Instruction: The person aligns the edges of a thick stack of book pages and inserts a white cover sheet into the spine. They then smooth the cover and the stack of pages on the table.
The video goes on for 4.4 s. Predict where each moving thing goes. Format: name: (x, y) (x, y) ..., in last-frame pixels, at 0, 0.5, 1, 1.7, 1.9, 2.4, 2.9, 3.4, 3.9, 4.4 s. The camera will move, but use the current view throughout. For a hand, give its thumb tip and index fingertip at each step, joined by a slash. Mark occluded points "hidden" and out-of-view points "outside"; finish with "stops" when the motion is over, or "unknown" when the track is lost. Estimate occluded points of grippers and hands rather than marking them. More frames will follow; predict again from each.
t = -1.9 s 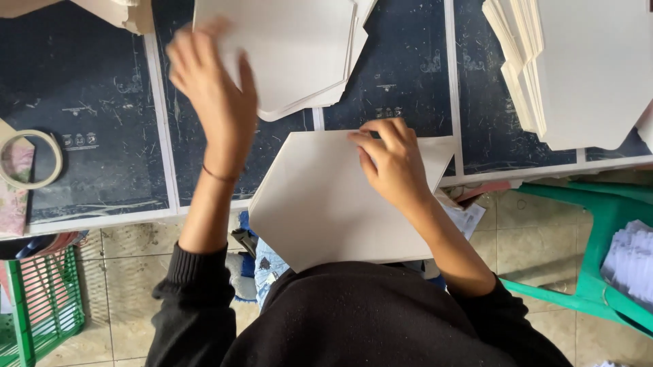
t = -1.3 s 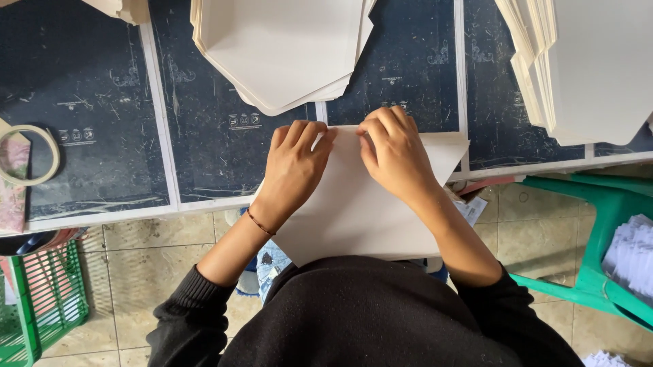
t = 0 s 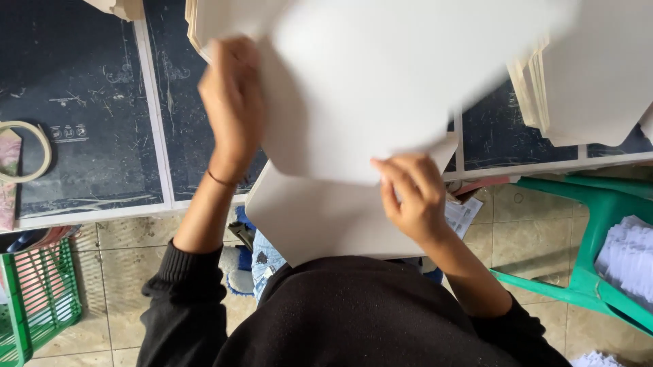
white die-cut paper sheet: (377, 66) (270, 34) (270, 34) (270, 34) (270, 34) (270, 34) hidden hidden hidden hidden
white die-cut paper sheet: (337, 209) (341, 193) (340, 195) (340, 202) (340, 208) (349, 200) (314, 120) (275, 33) stops
left hand: (244, 71)/(252, 57) (309, 123)/(310, 126) (315, 147)/(323, 138) (307, 147)/(312, 154) (311, 160)/(313, 164) (317, 139)/(315, 144) unknown
right hand: (390, 171)/(375, 160) (356, 139)/(351, 132) (353, 145)/(351, 138) (351, 142)/(355, 152) (344, 157)/(346, 164) (382, 173)/(361, 167) (381, 129)/(371, 114) (356, 141)/(350, 134) (355, 142)/(352, 143) (345, 156)/(348, 159)

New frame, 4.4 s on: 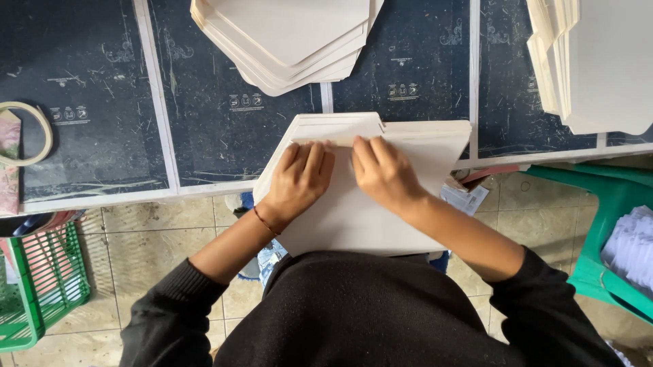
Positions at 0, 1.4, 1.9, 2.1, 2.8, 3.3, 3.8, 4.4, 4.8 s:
white die-cut paper sheet: (352, 197) (295, 15) (295, 15) (295, 15) (295, 15) (295, 15) hidden hidden hidden
white die-cut paper sheet: hidden (352, 186) (352, 186) (352, 188) (353, 190) (353, 198) (389, 56) (296, 18) (296, 18)
white die-cut paper sheet: hidden hidden hidden hidden hidden hidden (353, 205) (350, 185) (350, 187)
left hand: (324, 147)/(326, 152) (324, 120)/(330, 115) (329, 139)/(337, 133) (324, 138)/(332, 132) (319, 134)/(324, 145) (330, 152)/(331, 148) (233, 58)/(240, 44) (325, 132)/(332, 126) (318, 134)/(332, 133)
right hand: (357, 143)/(359, 146) (370, 139)/(363, 127) (373, 137)/(368, 130) (373, 134)/(368, 134) (364, 131)/(368, 140) (365, 163)/(360, 150) (442, 152)/(431, 138) (369, 139)/(362, 130) (371, 131)/(366, 129)

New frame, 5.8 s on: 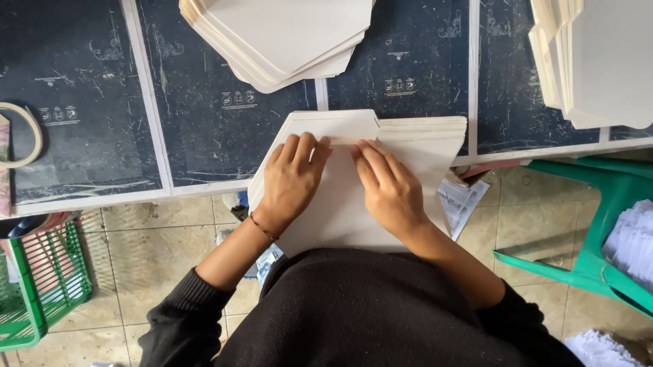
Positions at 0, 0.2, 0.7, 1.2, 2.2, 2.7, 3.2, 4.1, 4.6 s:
white die-cut paper sheet: (347, 194) (350, 195) (280, 9) (264, 15) (264, 15) (264, 15) hidden hidden hidden
white die-cut paper sheet: hidden hidden (345, 185) (345, 184) (343, 197) (346, 195) (287, 12) (266, 16) (266, 16)
left hand: (328, 146)/(325, 147) (330, 136)/(326, 141) outside (316, 131)/(324, 124) (319, 143)/(314, 153) (325, 134)/(321, 141) outside (317, 134)/(328, 129) (318, 132)/(317, 146)
right hand: (359, 161)/(353, 152) (380, 183)/(361, 180) (400, 131)/(389, 115) (365, 132)/(359, 121) (352, 138)/(359, 152) (389, 159)/(369, 154) (419, 123)/(404, 111) (362, 132)/(359, 125) (351, 131)/(353, 140)

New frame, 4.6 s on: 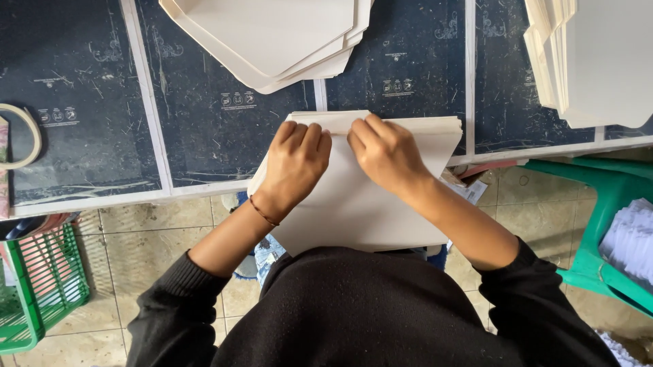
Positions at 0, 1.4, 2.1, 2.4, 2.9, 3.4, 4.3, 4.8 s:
white die-cut paper sheet: (345, 191) hidden (271, 9) (271, 9) (271, 9) (271, 9) (271, 9) hidden
white die-cut paper sheet: hidden (344, 183) (344, 178) (345, 180) (345, 183) (346, 187) (350, 190) (283, 9)
right hand: (351, 130)/(354, 138) (385, 126)/(377, 107) (360, 134)/(356, 121) (359, 134)/(352, 119) (360, 133)/(351, 123) (358, 126)/(357, 133) (387, 172)/(372, 160) (389, 130)/(383, 110)

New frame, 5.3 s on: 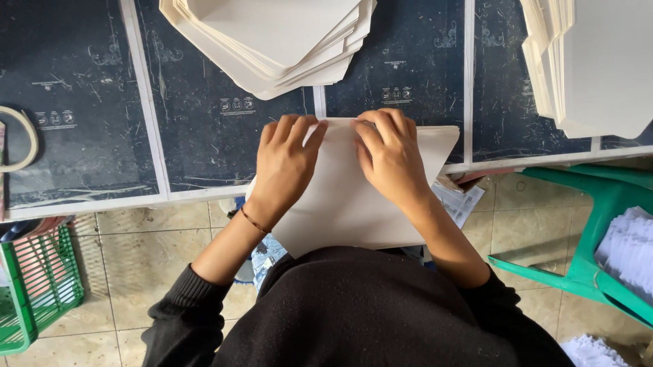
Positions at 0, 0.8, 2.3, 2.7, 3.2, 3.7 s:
white die-cut paper sheet: (344, 186) (343, 191) (301, 25) (273, 17) stops
left hand: (315, 134)/(323, 128) (307, 137)/(316, 137) outside (310, 133)/(316, 124) (313, 140)/(323, 135) (312, 139)/(329, 129)
right hand: (358, 138)/(352, 129) (356, 130)/(359, 136) (380, 141)/(371, 119) (359, 142)/(353, 122) (363, 138)/(358, 129) (367, 134)/(364, 134)

